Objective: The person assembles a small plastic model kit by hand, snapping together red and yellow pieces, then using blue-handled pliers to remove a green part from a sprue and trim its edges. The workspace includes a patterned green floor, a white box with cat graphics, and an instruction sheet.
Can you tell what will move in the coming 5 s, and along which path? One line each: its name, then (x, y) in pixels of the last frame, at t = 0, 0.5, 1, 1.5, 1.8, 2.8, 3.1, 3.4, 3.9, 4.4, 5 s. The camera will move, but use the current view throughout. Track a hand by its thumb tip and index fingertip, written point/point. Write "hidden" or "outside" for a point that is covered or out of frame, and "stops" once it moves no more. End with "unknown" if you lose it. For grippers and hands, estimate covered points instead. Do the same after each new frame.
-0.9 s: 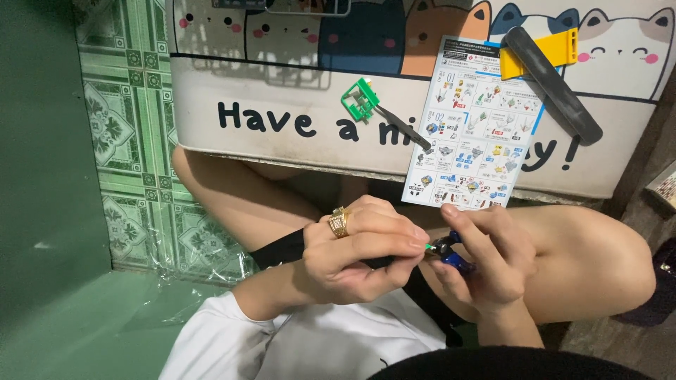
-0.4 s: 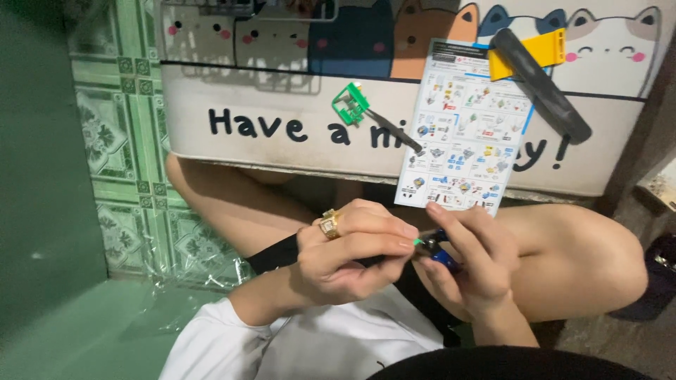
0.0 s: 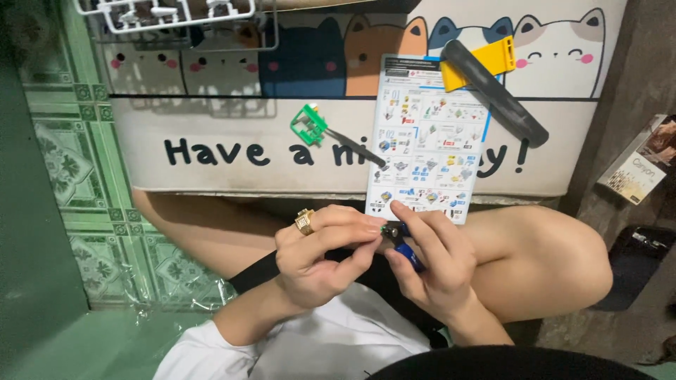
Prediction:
small green plastic part: (381, 229) (385, 212) (386, 217) (382, 233) (383, 247) (386, 272) (388, 271) (387, 258) (391, 264) (392, 260) (370, 250)
blue-handled pliers: (402, 242) (408, 219) (414, 220) (408, 244) (411, 259) (406, 270) (409, 272) (415, 266) (414, 268) (413, 265) (429, 163)
left hand: (375, 244)/(374, 234) (382, 225)/(377, 214) (385, 228)/(376, 218) (377, 245)/(376, 231) (371, 258)/(372, 245) (373, 279)/(378, 265) (377, 281)/(379, 265) (379, 272)/(376, 259) (386, 275)/(378, 268) (386, 274)/(381, 266) (370, 267)/(365, 253)
right hand: (386, 249)/(398, 205) (386, 234)/(403, 192) (395, 235)/(408, 196) (393, 259)/(401, 212) (398, 271)/(406, 221) (397, 277)/(404, 232) (397, 277)/(404, 234) (405, 272)/(413, 226) (402, 268)/(417, 225) (402, 267)/(414, 225) (423, 157)/(455, 126)

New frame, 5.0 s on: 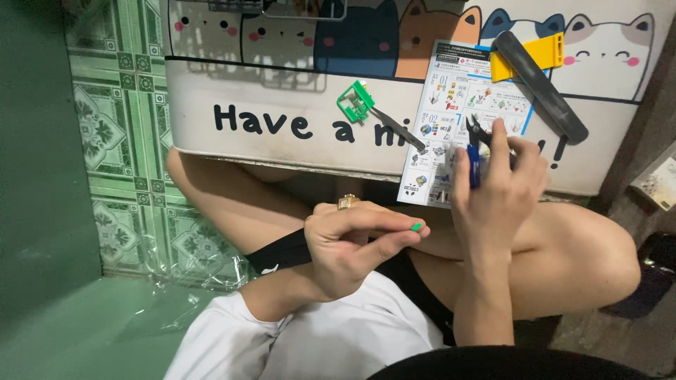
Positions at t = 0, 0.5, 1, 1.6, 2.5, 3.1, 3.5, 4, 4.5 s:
small green plastic part: (417, 227) (396, 230) hidden hidden (407, 209) (397, 208) hidden hidden hidden
blue-handled pliers: (481, 148) (468, 158) stops
dark gray sanding stick: (541, 88) (534, 78) (442, 212) (432, 223) (442, 207) (441, 204) (409, 211) (403, 223) (406, 222)
left hand: (415, 244)/(413, 229) (392, 245)/(387, 233) (400, 229)/(393, 213) (412, 233)/(405, 219) (394, 213)/(398, 217) (391, 216)/(388, 209) (398, 227)/(393, 217) (399, 239)/(396, 240) (401, 244)/(399, 244)
right hand: (462, 149)/(498, 120) (531, 94)/(547, 72) (449, 219)/(452, 204) (436, 230)/(443, 217) (459, 220)/(425, 162) (432, 216)/(455, 179) (415, 226)/(421, 198) (413, 239)/(414, 208) (417, 238)/(416, 206)

